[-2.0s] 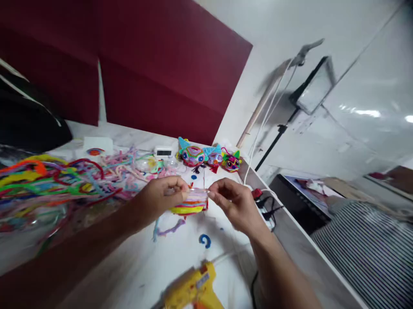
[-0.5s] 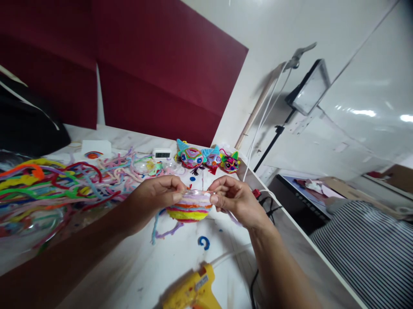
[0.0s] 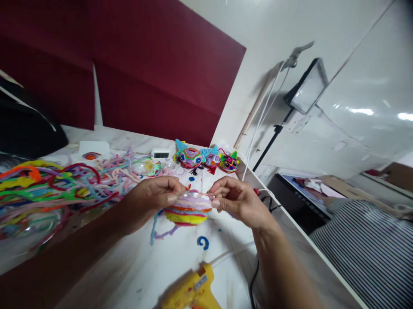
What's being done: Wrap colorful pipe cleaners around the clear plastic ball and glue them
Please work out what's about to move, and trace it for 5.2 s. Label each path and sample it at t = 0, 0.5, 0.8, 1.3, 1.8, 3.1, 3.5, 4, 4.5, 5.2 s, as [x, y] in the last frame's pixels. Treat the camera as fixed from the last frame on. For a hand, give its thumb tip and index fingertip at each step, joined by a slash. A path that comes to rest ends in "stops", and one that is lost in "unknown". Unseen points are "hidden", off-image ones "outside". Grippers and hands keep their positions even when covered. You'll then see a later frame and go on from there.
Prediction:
left hand: [180, 197]/[175, 199] [179, 201]/[174, 203] [179, 200]/[176, 201] [187, 200]/[185, 207] [189, 211]/[187, 216] [186, 200]/[184, 202] [186, 197]/[183, 199] [186, 195]/[182, 200] [183, 191]/[180, 196] [181, 197]/[177, 200]
right hand: [211, 206]/[212, 195] [211, 210]/[218, 199] [210, 204]/[221, 192] [203, 206]/[214, 197] [190, 215]/[203, 203] [206, 198]/[207, 203] [208, 197]/[207, 199] [208, 197]/[210, 198] [210, 196]/[210, 199] [208, 204]/[216, 199]

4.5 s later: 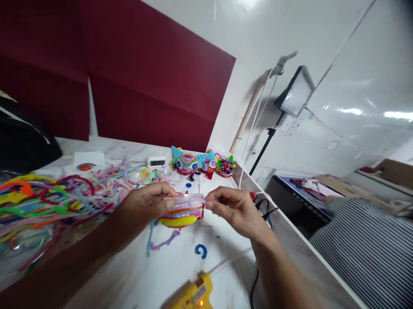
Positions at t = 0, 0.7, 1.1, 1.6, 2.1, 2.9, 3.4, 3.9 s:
clear plastic ball wrapped in colorful pipe cleaners: [182, 211] [184, 213] [185, 216] [185, 218] [184, 221] [188, 216] [184, 221] [184, 220]
left hand: [178, 200]/[175, 205] [176, 205]/[173, 209] [176, 209]/[173, 212] [174, 211]/[171, 216] [173, 210]/[172, 215] [179, 209]/[185, 206] [186, 216]/[184, 221] [185, 213]/[181, 217]
right hand: [205, 203]/[205, 205] [202, 212]/[211, 205] [206, 213]/[211, 209] [208, 219]/[209, 204] [206, 220]/[208, 213] [200, 215]/[205, 212] [187, 220]/[192, 218] [195, 214]/[195, 211]

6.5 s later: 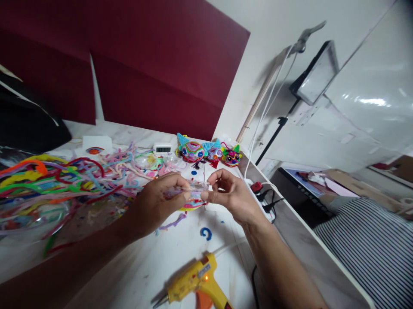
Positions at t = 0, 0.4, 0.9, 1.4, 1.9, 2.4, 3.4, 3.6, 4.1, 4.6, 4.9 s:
clear plastic ball wrapped in colorful pipe cleaners: [195, 197] [193, 199] [192, 201] [185, 190] [184, 187] [180, 184] [192, 194] stops
yellow hot glue gun: [198, 277] [198, 277] [198, 277] [198, 277] [198, 279] [200, 269] [242, 202] [243, 202] [241, 205] [239, 208] [239, 210]
left hand: [188, 192]/[186, 196] [190, 196]/[186, 199] [191, 197]/[189, 203] [184, 184]/[181, 189] [182, 181]/[179, 184] [179, 177]/[177, 181] [191, 189]/[188, 193] [191, 190]/[188, 194] [191, 190]/[189, 196] stops
right hand: [200, 198]/[209, 184] [198, 200]/[201, 198] [192, 203]/[196, 198] [210, 256]/[209, 256] outside/[214, 279] [219, 297]/[225, 283] [237, 218]/[247, 203] [237, 220]/[247, 203] [236, 224]/[241, 214] stops

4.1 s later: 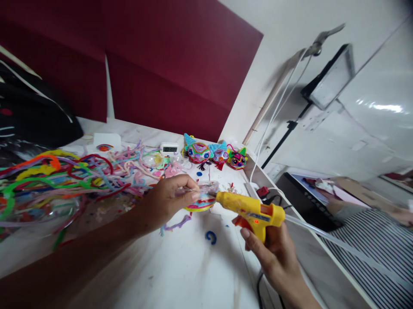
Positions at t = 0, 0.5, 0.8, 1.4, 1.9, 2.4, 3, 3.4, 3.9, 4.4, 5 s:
yellow hot glue gun: [251, 211] [249, 214] [249, 217] [250, 217] [251, 217] [250, 218] [250, 220] [250, 220] [249, 221] [249, 223] [259, 214]
right hand: [244, 230]/[249, 220] [244, 232]/[249, 215] [244, 233]/[249, 217] [244, 235]/[250, 218] [246, 233]/[253, 217] [244, 235]/[250, 219] [243, 237]/[252, 220] [244, 236]/[250, 222] [244, 237]/[252, 217] [243, 240]/[250, 221] [251, 234]/[253, 219]

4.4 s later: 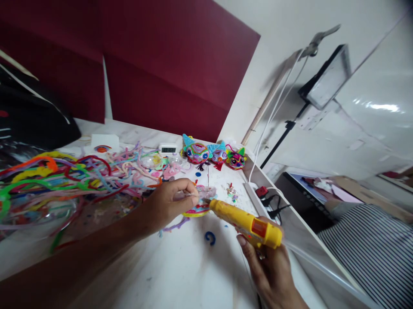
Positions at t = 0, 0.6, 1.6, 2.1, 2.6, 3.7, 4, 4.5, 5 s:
clear plastic ball wrapped in colorful pipe cleaners: [200, 202] [199, 201] [201, 204] [199, 208] [199, 211] [205, 209] [206, 204] [203, 204] [193, 210]
yellow hot glue gun: [247, 223] [257, 214] [205, 279] stops
left hand: [201, 199]/[194, 204] [196, 197]/[191, 201] [194, 204]/[191, 208] [194, 208]/[192, 214] [199, 209]/[195, 214] [198, 192]/[203, 197] [193, 190]/[195, 194] [196, 177]/[199, 184] [201, 197]/[194, 203]
right hand: [242, 240]/[249, 221] [249, 233]/[252, 219] [222, 217]/[219, 201] [206, 207]/[206, 203] [202, 213]/[216, 197] [223, 201]/[237, 186] [227, 198]/[238, 182] [219, 197]/[233, 182] [197, 200]/[220, 182]

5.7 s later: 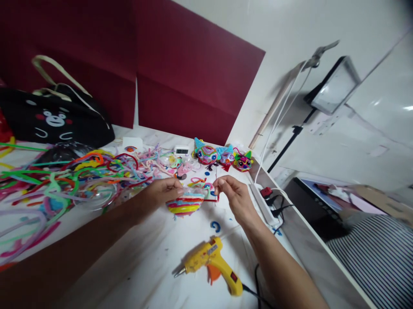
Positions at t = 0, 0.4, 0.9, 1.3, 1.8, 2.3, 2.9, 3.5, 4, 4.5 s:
clear plastic ball wrapped in colorful pipe cleaners: [185, 202] [166, 189] [170, 221] [168, 226] [168, 227] [172, 235] [176, 248] [171, 245] [172, 242] [170, 214]
short pale pink pipe cleaner piece: hidden hidden hidden hidden [205, 170] [216, 165] hidden hidden hidden hidden
light pink pipe cleaner: hidden hidden hidden hidden hidden hidden hidden [161, 167] [187, 174] [214, 191]
left hand: [186, 190]/[180, 196] [161, 180]/[157, 186] [161, 207]/[157, 214] [160, 210]/[153, 222] [159, 212]/[154, 223] unknown
right hand: [217, 180]/[213, 187] [208, 200]/[209, 206] [200, 177]/[200, 174] [195, 174]/[196, 169] [203, 172]/[203, 167] [217, 169]/[215, 171] [191, 177]/[185, 174] [165, 171]/[166, 166] [190, 170]/[194, 176] [210, 188]/[213, 190]

